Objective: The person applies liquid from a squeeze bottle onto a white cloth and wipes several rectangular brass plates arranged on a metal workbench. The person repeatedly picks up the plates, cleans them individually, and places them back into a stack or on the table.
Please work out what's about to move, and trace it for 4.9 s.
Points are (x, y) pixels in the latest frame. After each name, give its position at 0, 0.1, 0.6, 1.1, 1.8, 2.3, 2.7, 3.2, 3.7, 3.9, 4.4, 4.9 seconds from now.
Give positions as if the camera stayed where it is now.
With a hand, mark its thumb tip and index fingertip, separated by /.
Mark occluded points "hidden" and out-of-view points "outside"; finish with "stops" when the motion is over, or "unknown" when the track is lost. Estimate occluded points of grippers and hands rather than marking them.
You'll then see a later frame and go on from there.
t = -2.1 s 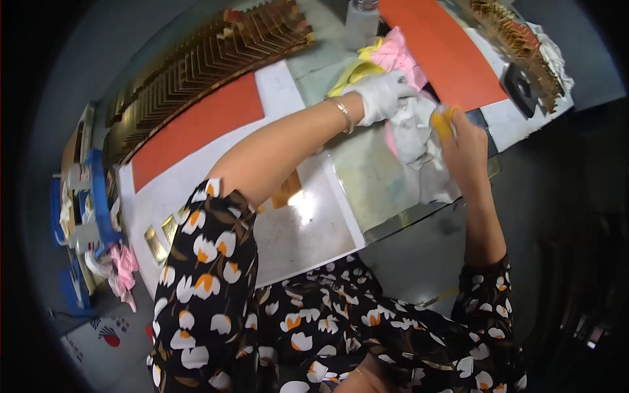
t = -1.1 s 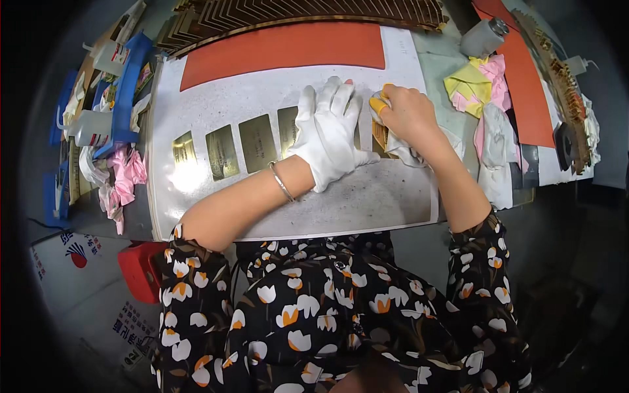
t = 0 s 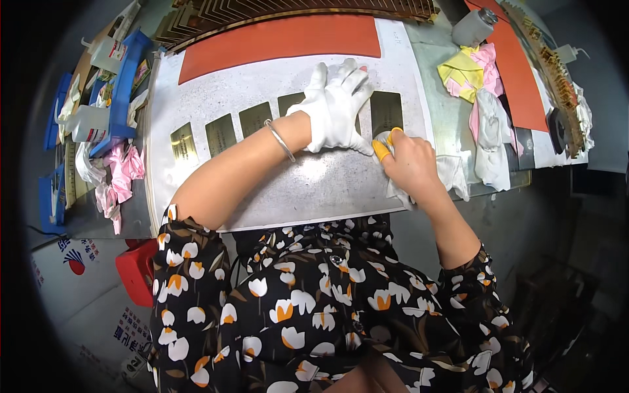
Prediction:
white wiping cloth: (437, 177) (438, 181) (405, 121) (407, 134) (408, 181) (369, 117) (368, 150) (367, 182) (333, 113) (335, 126) (345, 161) (313, 164)
left hand: (365, 146)/(368, 83) (358, 143)/(358, 81) (332, 139)/(314, 83) (337, 139)/(322, 84) (304, 148)/(286, 85) (296, 142)/(272, 87) (298, 144)/(282, 91) (276, 152)/(251, 93) (265, 153)/(235, 100) (267, 153)/(240, 101) (266, 163)/(245, 103) (233, 163)/(206, 113)
right hand: (380, 146)/(396, 148) (382, 153)/(396, 154) (339, 91)/(350, 90) (341, 112)/(354, 111) (340, 156)/(358, 151) (300, 95)/(309, 94) (300, 123)/(314, 120) (303, 160)/(322, 153) (261, 106)/(270, 100) (265, 115)/(275, 110) (270, 148)/(285, 143) (242, 139)/(260, 130)

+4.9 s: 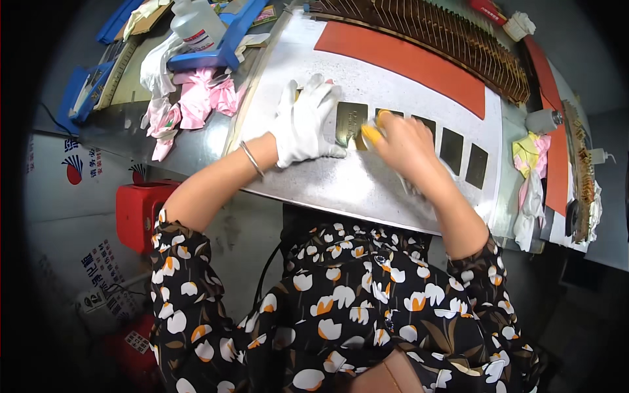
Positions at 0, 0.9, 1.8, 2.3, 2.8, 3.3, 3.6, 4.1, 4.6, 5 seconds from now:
white wiping cloth: (423, 182) (410, 181) (369, 111) (372, 133) (394, 246) (491, 259) stops
rectangular brass plate: (477, 166) (477, 166) (477, 166) (477, 166) (477, 166) (472, 168) (476, 181) (480, 165) stops
left hand: (342, 149)/(336, 92) (340, 158)/(344, 94) (298, 137)/(286, 83) (295, 142)/(293, 85) (343, 140)/(347, 76) (463, 181)/(473, 143) (471, 189)/(481, 165) (458, 188)/(475, 131) (443, 173)/(458, 142) (453, 171)/(471, 136)
right hand: (370, 134)/(384, 134) (348, 144)/(359, 144) (306, 92)/(316, 93) (294, 119)/(307, 120) (369, 222)/(373, 217) (498, 224)/(493, 230) (495, 220)/(492, 227) stops

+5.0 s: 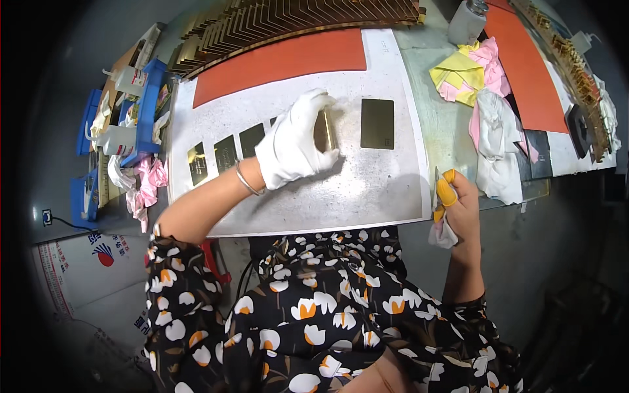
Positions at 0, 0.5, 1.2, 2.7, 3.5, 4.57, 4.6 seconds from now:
white wiping cloth: (442, 231) (443, 231) (443, 228) (453, 226) (455, 223) stops
rectangular brass plate: (274, 123) (291, 139) (277, 139) (287, 137) stops
rectangular brass plate: (226, 154) (226, 154) (226, 154) (234, 155) (233, 162) (244, 186) (243, 185)
left hand: (335, 151)/(333, 102) (288, 158)/(282, 115) (288, 157)/(278, 112) (233, 167)/(224, 137) (238, 173)/(221, 145) (244, 190)/(231, 165) (242, 188)/(229, 164)
right hand: (439, 182)/(437, 189) (444, 180)/(441, 188) (447, 176)/(442, 183) (463, 171)/(455, 172) (464, 170)/(457, 169) stops

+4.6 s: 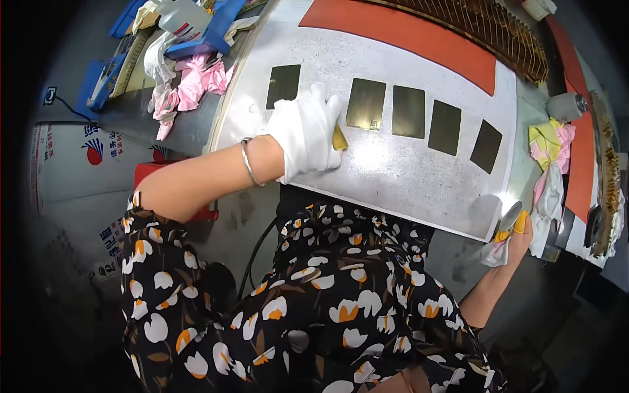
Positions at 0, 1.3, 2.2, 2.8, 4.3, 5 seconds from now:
white wiping cloth: (494, 252) (497, 251) (501, 255) (501, 253) (497, 253) (431, 154)
rectangular brass plate: (338, 137) (322, 92) stops
rectangular brass plate: (283, 86) (282, 92) (276, 97) stops
left hand: (335, 138)/(331, 105) (282, 109)/(285, 67) (252, 55)/(284, 49) (267, 59)/(292, 53) (325, 50)/(334, 63) (324, 94)/(321, 49)
right hand: (518, 214)/(513, 210) (522, 214)/(517, 210) (525, 221)/(522, 209) (526, 217)/(522, 208) (519, 216)/(515, 211) (393, 109)/(403, 105)

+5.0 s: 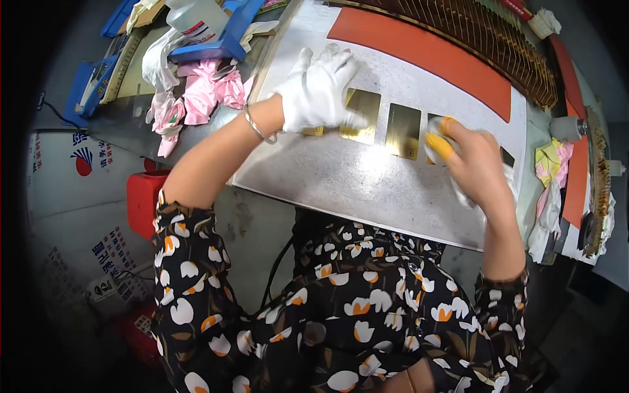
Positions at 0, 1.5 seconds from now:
white wiping cloth: (467, 187) (489, 265)
left hand: (362, 117)/(357, 66) (432, 97)/(429, 90)
right hand: (436, 141)/(442, 136) (490, 232)/(489, 239)

